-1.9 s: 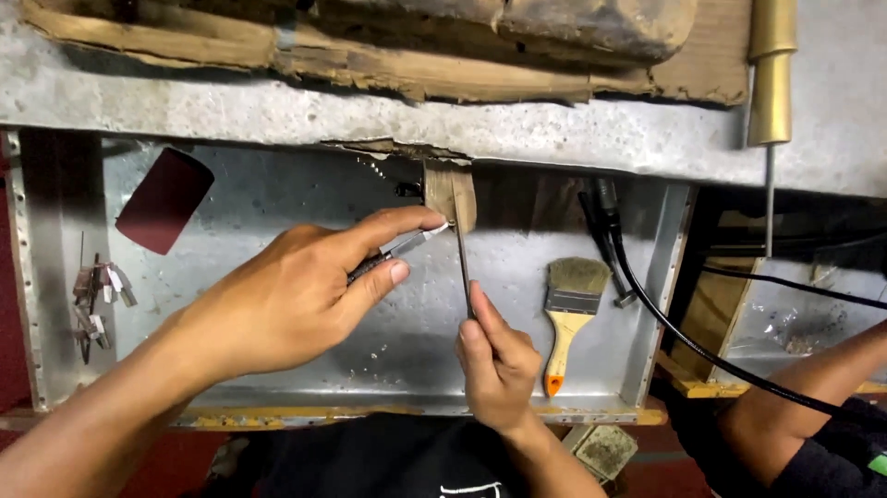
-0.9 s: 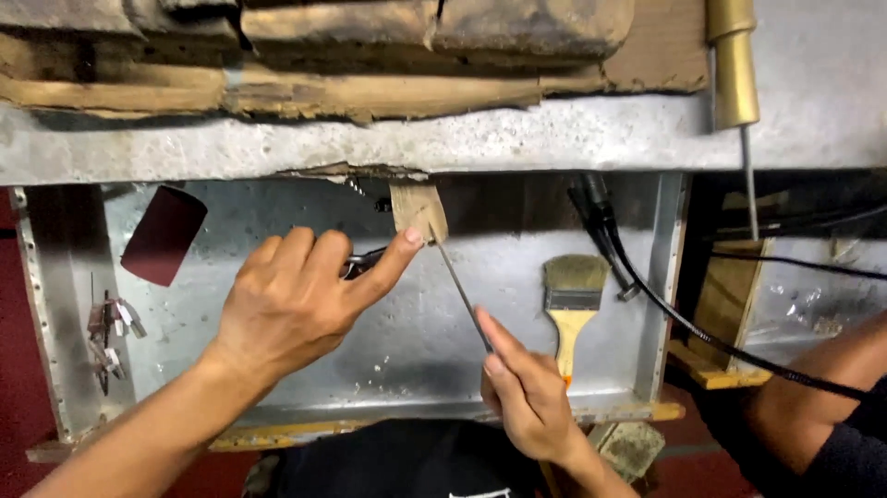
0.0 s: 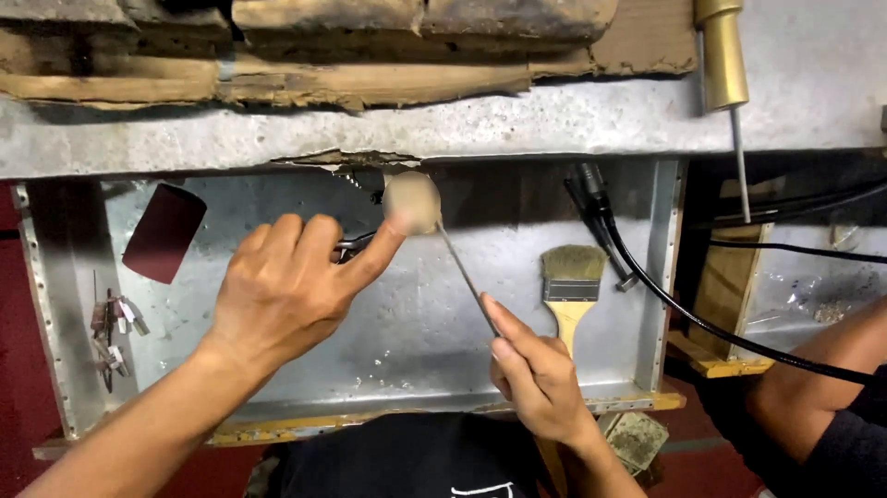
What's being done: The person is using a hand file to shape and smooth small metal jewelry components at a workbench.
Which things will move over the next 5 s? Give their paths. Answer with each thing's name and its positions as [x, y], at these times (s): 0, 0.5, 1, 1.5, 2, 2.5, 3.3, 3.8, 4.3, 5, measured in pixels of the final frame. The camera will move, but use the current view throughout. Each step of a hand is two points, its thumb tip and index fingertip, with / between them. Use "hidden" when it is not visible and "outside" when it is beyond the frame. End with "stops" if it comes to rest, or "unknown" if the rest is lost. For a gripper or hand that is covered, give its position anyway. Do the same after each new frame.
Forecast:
flat steel hand file: [467, 281] [442, 246] [447, 263] [450, 262] [535, 257] [577, 347] [538, 348] [537, 340] [551, 345] [558, 278]
small dark metal pliers: [352, 248] [355, 245] [360, 257] [365, 268] [406, 412] [381, 412] [395, 432] [395, 450] [405, 463] [330, 358]
tiny silver jewelry piece: hidden hidden hidden [408, 230] hidden hidden [452, 423] [452, 434] [451, 428] hidden
left hand: [320, 238]/[408, 217] [323, 237]/[410, 210] [378, 275]/[395, 212] [374, 281]/[405, 222] [415, 433]/[463, 371] [391, 427]/[418, 378] [442, 432]/[419, 396] [439, 449]/[416, 412] [436, 445]/[418, 427] [341, 372]/[340, 341]
right hand: [499, 345]/[491, 300] [474, 325]/[469, 274] [474, 329]/[476, 284] [470, 329]/[473, 289] [488, 321]/[491, 297] [483, 404]/[484, 394] [461, 421]/[463, 407] [460, 418]/[459, 409] [459, 423]/[456, 412] [495, 349]/[497, 337]

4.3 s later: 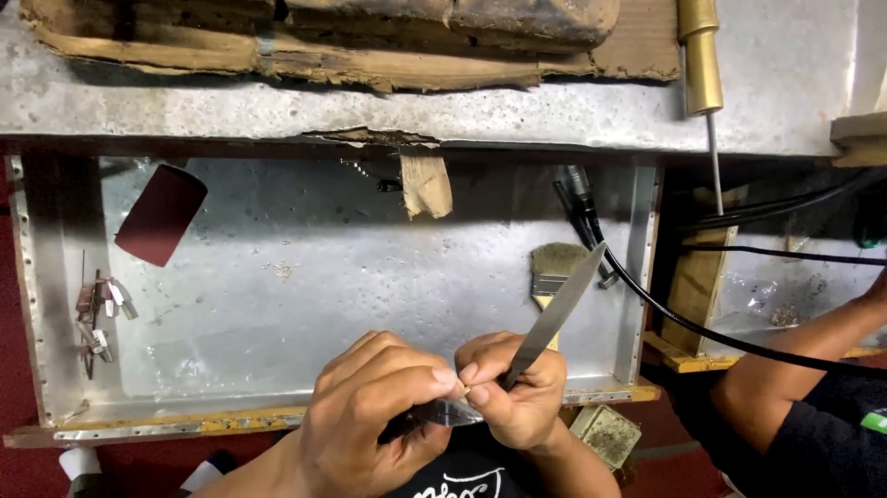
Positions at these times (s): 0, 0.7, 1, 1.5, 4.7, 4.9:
flat steel hand file: [553, 317] [553, 265] [550, 265] [534, 263] [475, 260] [521, 286]
small dark metal pliers: [427, 414] [326, 345] [252, 278] [288, 227] [401, 304] [395, 326]
left hand: [454, 400]/[440, 379] [336, 359]/[336, 330] [269, 288]/[252, 269] [275, 250]/[275, 225] [425, 308]/[415, 280] [426, 342]/[409, 300]
right hand: [468, 388]/[465, 379] [493, 332]/[494, 322] [493, 332]/[493, 320] [482, 331]/[482, 319] [465, 316]/[453, 324] [497, 330]/[475, 323]

